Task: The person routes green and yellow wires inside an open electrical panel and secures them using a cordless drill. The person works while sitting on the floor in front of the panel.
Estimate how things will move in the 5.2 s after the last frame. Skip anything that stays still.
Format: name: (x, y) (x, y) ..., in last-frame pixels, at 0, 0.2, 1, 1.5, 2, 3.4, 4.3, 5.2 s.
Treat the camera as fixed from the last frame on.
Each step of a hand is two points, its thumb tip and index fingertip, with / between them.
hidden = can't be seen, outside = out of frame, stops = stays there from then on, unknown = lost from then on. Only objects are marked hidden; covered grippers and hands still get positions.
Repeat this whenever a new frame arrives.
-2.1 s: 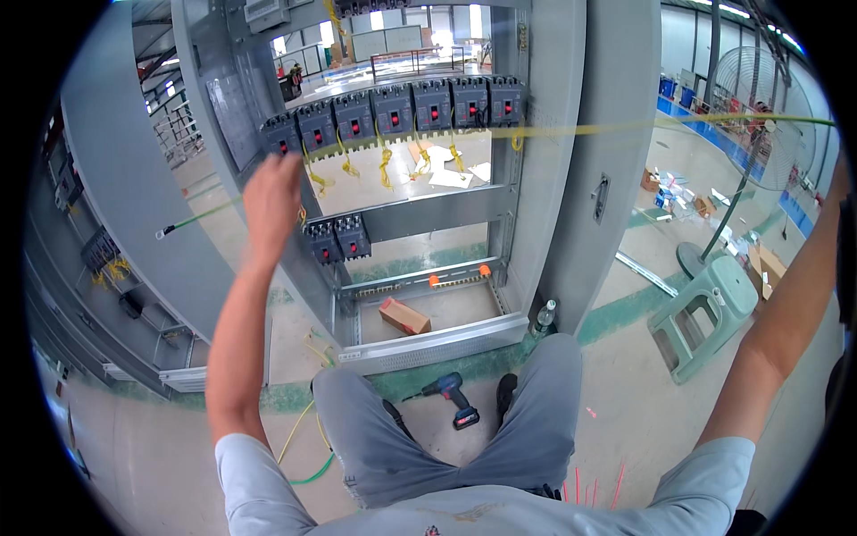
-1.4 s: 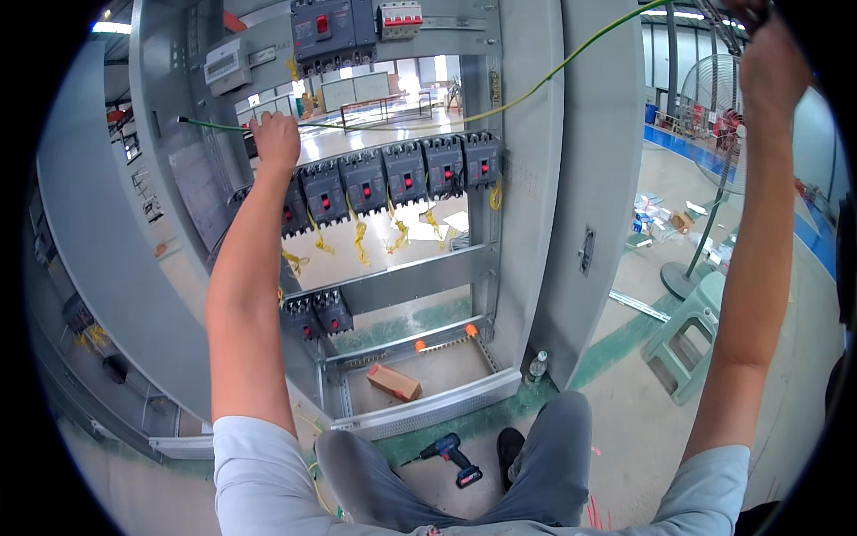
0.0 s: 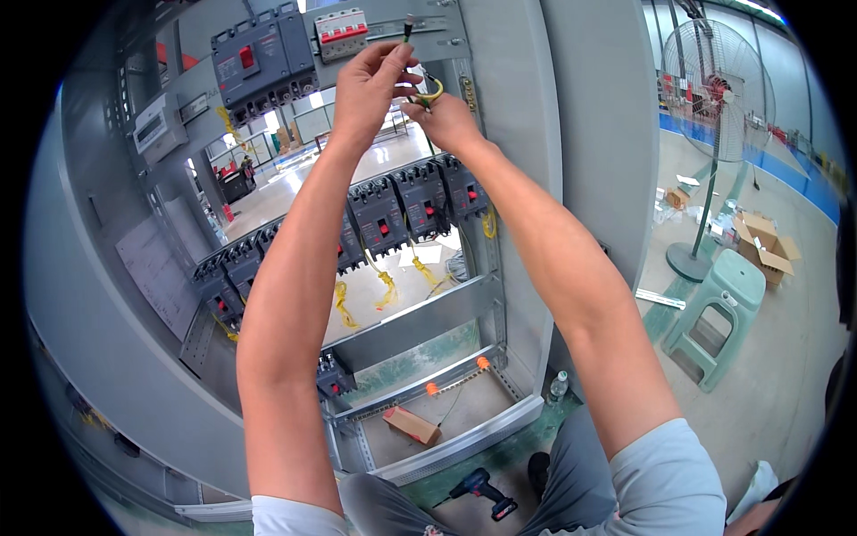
long green and yellow wire: (439, 167) (440, 169) (441, 175) (427, 171) (450, 210) (464, 233) (460, 242) (460, 240)
short green and yellow wire: (431, 83) (428, 91) (416, 105) (480, 83) (509, 172) (402, 144) (385, 141) (373, 127)
left hand: (409, 49)/(413, 48) (412, 61)/(413, 61) (426, 110)/(407, 114) (405, 118)/(394, 116) (421, 136)/(415, 127) (417, 136)/(418, 139) (424, 141)/(428, 151) (425, 125)/(416, 126)
right hand: (407, 105)/(416, 106) (411, 112)/(420, 114) (414, 123)/(418, 131) (462, 116)/(464, 130) (480, 187)/(478, 209) (474, 149)/(461, 149) (446, 128)/(434, 132) (433, 118)/(430, 121)

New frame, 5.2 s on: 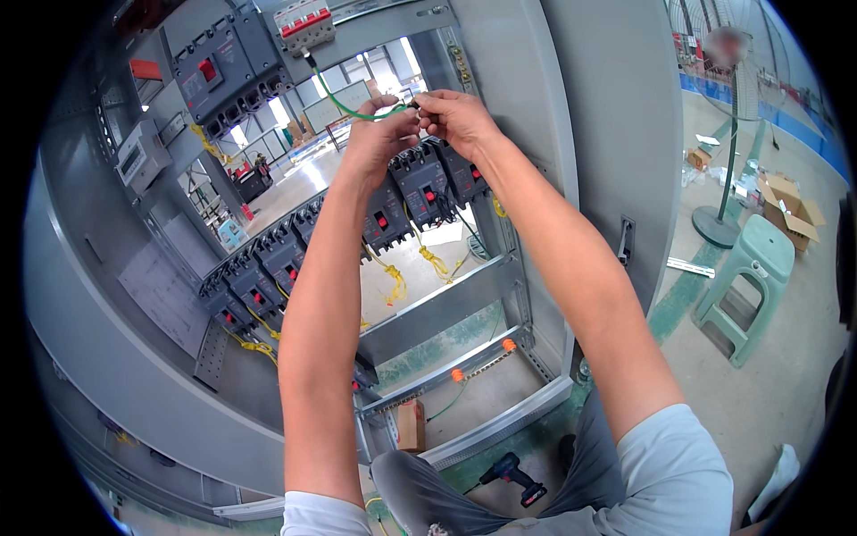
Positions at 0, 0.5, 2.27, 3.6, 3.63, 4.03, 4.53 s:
blue and black cordless drill: (513, 474) (513, 474) (510, 491) (504, 126) (500, 121) (494, 111) (497, 103)
long green and yellow wire: (466, 225) (468, 220) (501, 308) (472, 240) (470, 237) (488, 237) (495, 235)
short green and yellow wire: (356, 115) (345, 124) hidden (362, 89) (359, 85) (423, 48) (424, 47)
left hand: (412, 105)/(404, 107) (404, 103)/(400, 120) (387, 129)/(388, 143) (402, 81)/(416, 98) (400, 73)/(417, 88) (430, 34)/(446, 47) (438, 32)/(452, 39)
right hand: (420, 96)/(419, 100) (413, 103)/(413, 107) (504, 497)/(511, 491) (490, 86)/(499, 90) (487, 84)/(497, 88) (483, 77)/(494, 75) (486, 72)/(493, 78)

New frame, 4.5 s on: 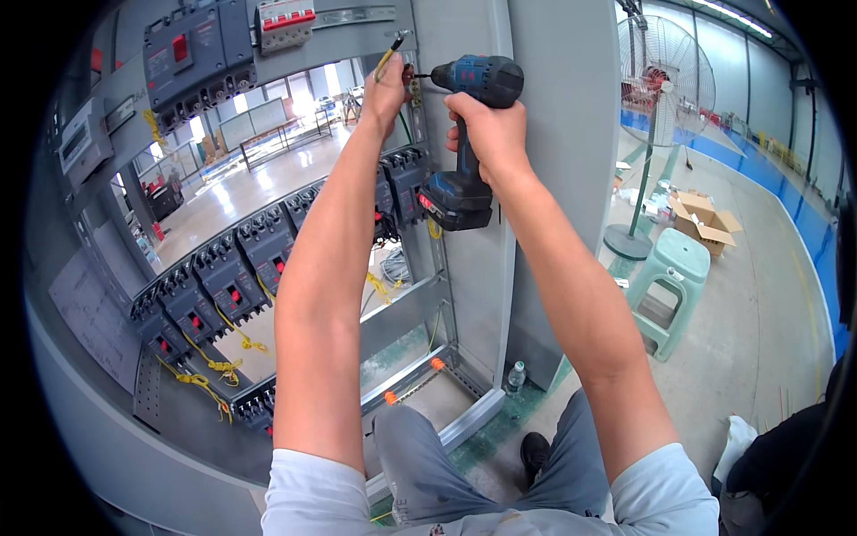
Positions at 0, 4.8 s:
right hand: (451, 99)/(456, 105) (410, 360)/(413, 358)

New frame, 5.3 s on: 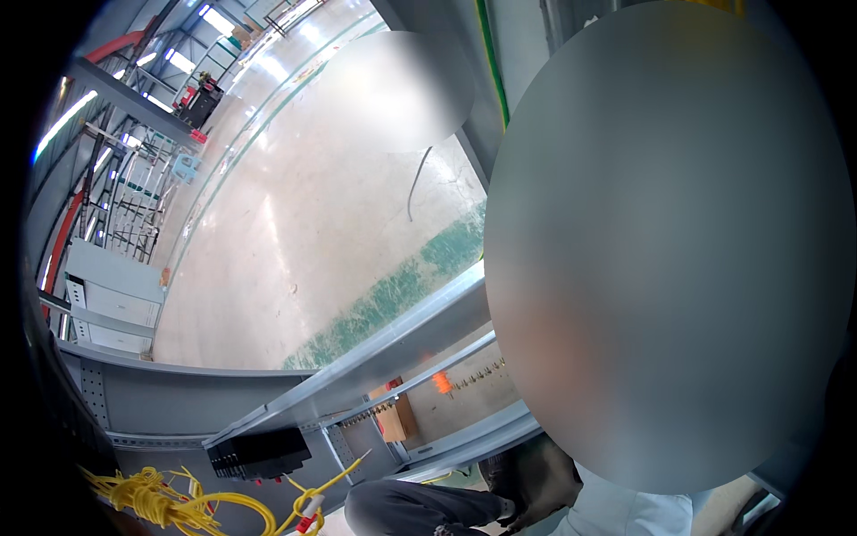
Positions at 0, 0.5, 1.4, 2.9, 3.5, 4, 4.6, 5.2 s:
right hand: (485, 269)/(491, 271) (522, 312)/(520, 316) unknown

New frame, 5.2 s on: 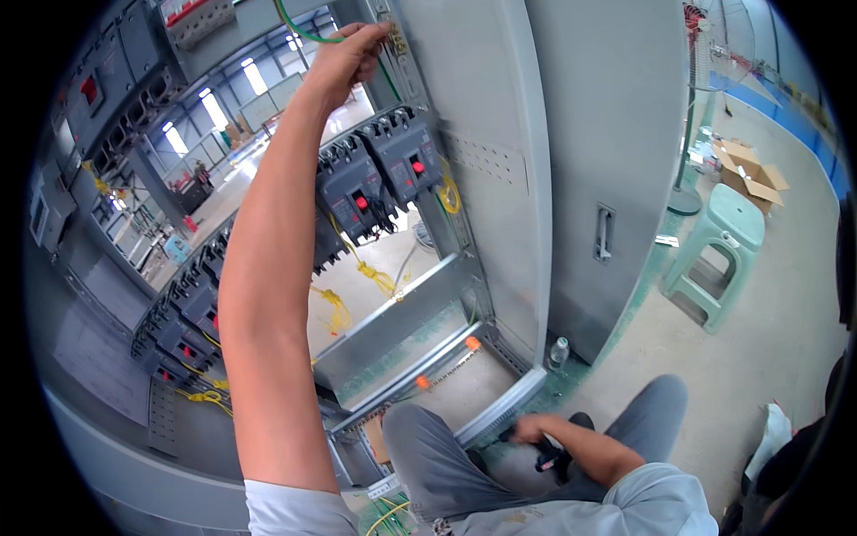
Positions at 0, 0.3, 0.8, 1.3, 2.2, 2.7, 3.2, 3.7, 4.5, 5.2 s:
blue and black cordless drill: (538, 442) (532, 438) (538, 432) (627, 368) (505, 89) (505, 93) (506, 88) (483, 70) (488, 63) (490, 60)
long green and yellow wire: (441, 214) (448, 219) (462, 213) (460, 224) (449, 232) (448, 233) (446, 230) (440, 226) (443, 234) (449, 228)
short green and yellow wire: (316, 38) (304, 40) (314, 35) (313, 39) (312, 45) (310, 45) (318, 43) (324, 15) (330, 18) (333, 12)
left hand: (404, 13)/(398, 28) (378, 24)/(376, 39) (396, 20)/(388, 35) (384, 18)/(383, 32) (385, 21)/(384, 35) (386, 21)/(386, 34) (392, 23)/(391, 37) (383, 15)/(389, 27) (382, 13)/(389, 28) (387, 12)/(387, 19)
right hand: (523, 438)/(531, 436) (534, 454)/(546, 441) (534, 441)/(537, 434) (589, 375)/(588, 360) (472, 75)/(478, 76) (473, 79)/(477, 83) (471, 74)/(476, 78) (442, 53)/(456, 53) (432, 42)/(454, 36) (441, 41)/(456, 35)

